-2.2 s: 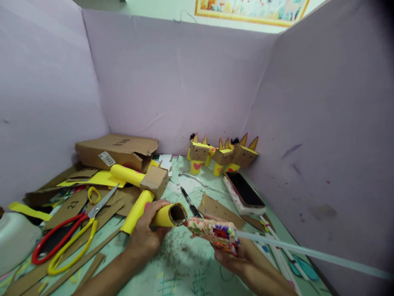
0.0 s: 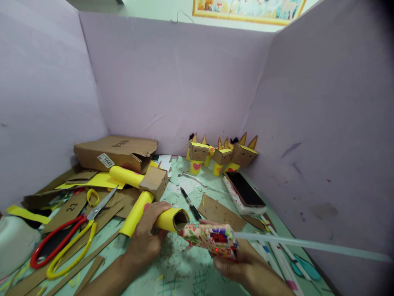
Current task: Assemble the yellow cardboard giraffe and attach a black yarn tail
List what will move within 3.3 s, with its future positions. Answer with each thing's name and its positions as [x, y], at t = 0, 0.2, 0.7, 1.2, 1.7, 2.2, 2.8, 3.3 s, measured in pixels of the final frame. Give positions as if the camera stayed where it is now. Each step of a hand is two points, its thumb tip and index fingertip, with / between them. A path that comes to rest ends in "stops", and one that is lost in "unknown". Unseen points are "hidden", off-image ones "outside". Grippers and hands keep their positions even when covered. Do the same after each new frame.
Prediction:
floral hot glue gun: [211, 237] [215, 231] [213, 231] [212, 235] [212, 235] [211, 236] [221, 212] [230, 205]
left hand: [165, 223]/[169, 209] [166, 223]/[169, 209] [169, 224]/[168, 208] [167, 223]/[168, 209] [166, 224]/[168, 210] [166, 224]/[170, 211] [169, 222]/[165, 205] [181, 222]/[175, 205]
right hand: [213, 262]/[199, 228] [213, 252]/[205, 240] [213, 251]/[204, 214] [210, 256]/[201, 215] [205, 226]/[199, 216] [207, 256]/[200, 221] [218, 229]/[210, 224] [222, 215]/[224, 228]

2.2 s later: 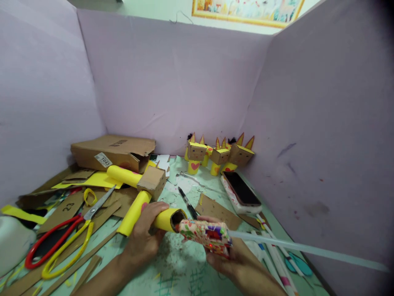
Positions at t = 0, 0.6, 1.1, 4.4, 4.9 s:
floral hot glue gun: [207, 234] [217, 210] [226, 204] [222, 198] [165, 203]
short yellow cardboard tube: [169, 220] [165, 214] [171, 210] [161, 212] [161, 212]
left hand: [163, 223]/[167, 210] [167, 221]/[163, 204] [178, 221]/[173, 204] [134, 195]/[131, 197] [170, 276]/[177, 246]
right hand: [204, 254]/[197, 219] [214, 227]/[207, 222] [218, 214]/[221, 226] [208, 210]/[211, 208] [149, 233]/[156, 211]

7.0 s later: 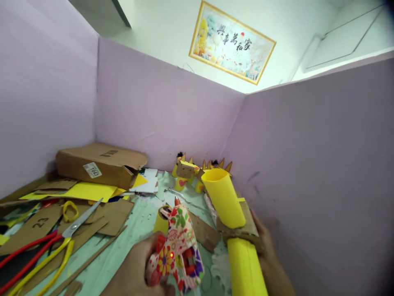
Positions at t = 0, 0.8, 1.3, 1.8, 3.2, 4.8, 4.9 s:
floral hot glue gun: hidden [182, 226] [179, 238] [172, 238] [171, 238] [159, 205] [174, 209]
cardboard giraffe body with yellow tubes: [238, 229] [261, 262] [253, 265] [250, 264] [245, 261] [207, 268] [207, 268]
right hand: [247, 207]/[229, 214] [263, 239]/[249, 233] [260, 240]/[238, 234] [258, 238]/[238, 233] [254, 238]/[237, 231] unknown

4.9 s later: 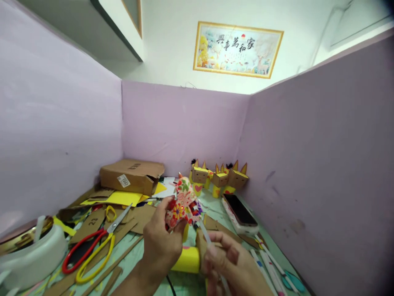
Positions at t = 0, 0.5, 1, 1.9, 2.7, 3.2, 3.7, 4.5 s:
floral hot glue gun: [183, 206] [201, 218] [199, 218] [156, 211] [160, 223] hidden hidden [164, 222]
cardboard giraffe body with yellow tubes: [201, 247] [201, 247] [201, 247] [207, 252] [244, 217] [237, 220] [234, 222] [232, 221]
left hand: [181, 216]/[171, 198] [194, 229]/[182, 208] [192, 235]/[190, 218] [160, 224]/[160, 213] [156, 236]/[154, 229] unknown
right hand: [204, 243]/[200, 243] [216, 240]/[219, 258] [212, 237]/[217, 262] [210, 248]/[212, 250] [257, 219]/[245, 210] [251, 221]/[242, 214] [244, 223]/[234, 215] [243, 223]/[233, 215]

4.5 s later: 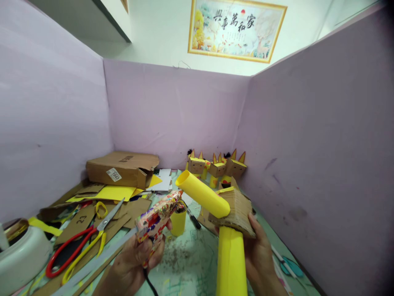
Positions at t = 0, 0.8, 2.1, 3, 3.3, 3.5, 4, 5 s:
floral hot glue gun: [156, 220] [157, 220] [169, 200] [166, 203] [168, 204] [166, 202] [172, 206] [166, 204]
left hand: [151, 241]/[163, 216] [152, 239]/[167, 229] [170, 218]/[174, 207] [167, 219]/[171, 214] [171, 221]/[173, 210] [170, 219]/[173, 210] [172, 224]/[176, 222] [169, 223]/[172, 215]
right hand: [243, 214]/[232, 206] [242, 213]/[230, 208] [240, 212]/[226, 209] [239, 212]/[225, 208] [238, 211]/[223, 207] [237, 211]/[223, 206] [236, 212]/[222, 208] [236, 211]/[224, 209]

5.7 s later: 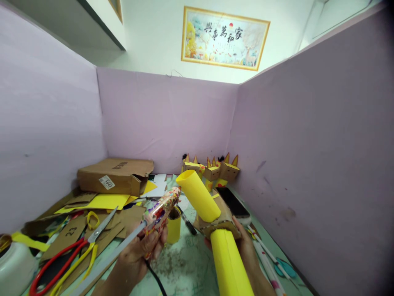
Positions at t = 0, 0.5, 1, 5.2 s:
floral hot glue gun: [160, 214] [163, 215] [125, 207] [109, 250]
short yellow cardboard tube: [174, 226] [174, 226] [174, 226] [161, 184]
cardboard giraffe body with yellow tubes: [220, 220] [220, 219] [230, 217] [210, 220]
left hand: [159, 233]/[163, 227] [165, 236]/[167, 242] [127, 216]/[126, 206] [157, 201]/[156, 181]
right hand: [226, 215]/[216, 216] [228, 216]/[216, 215] [243, 217]/[229, 211] [224, 208]/[212, 201]

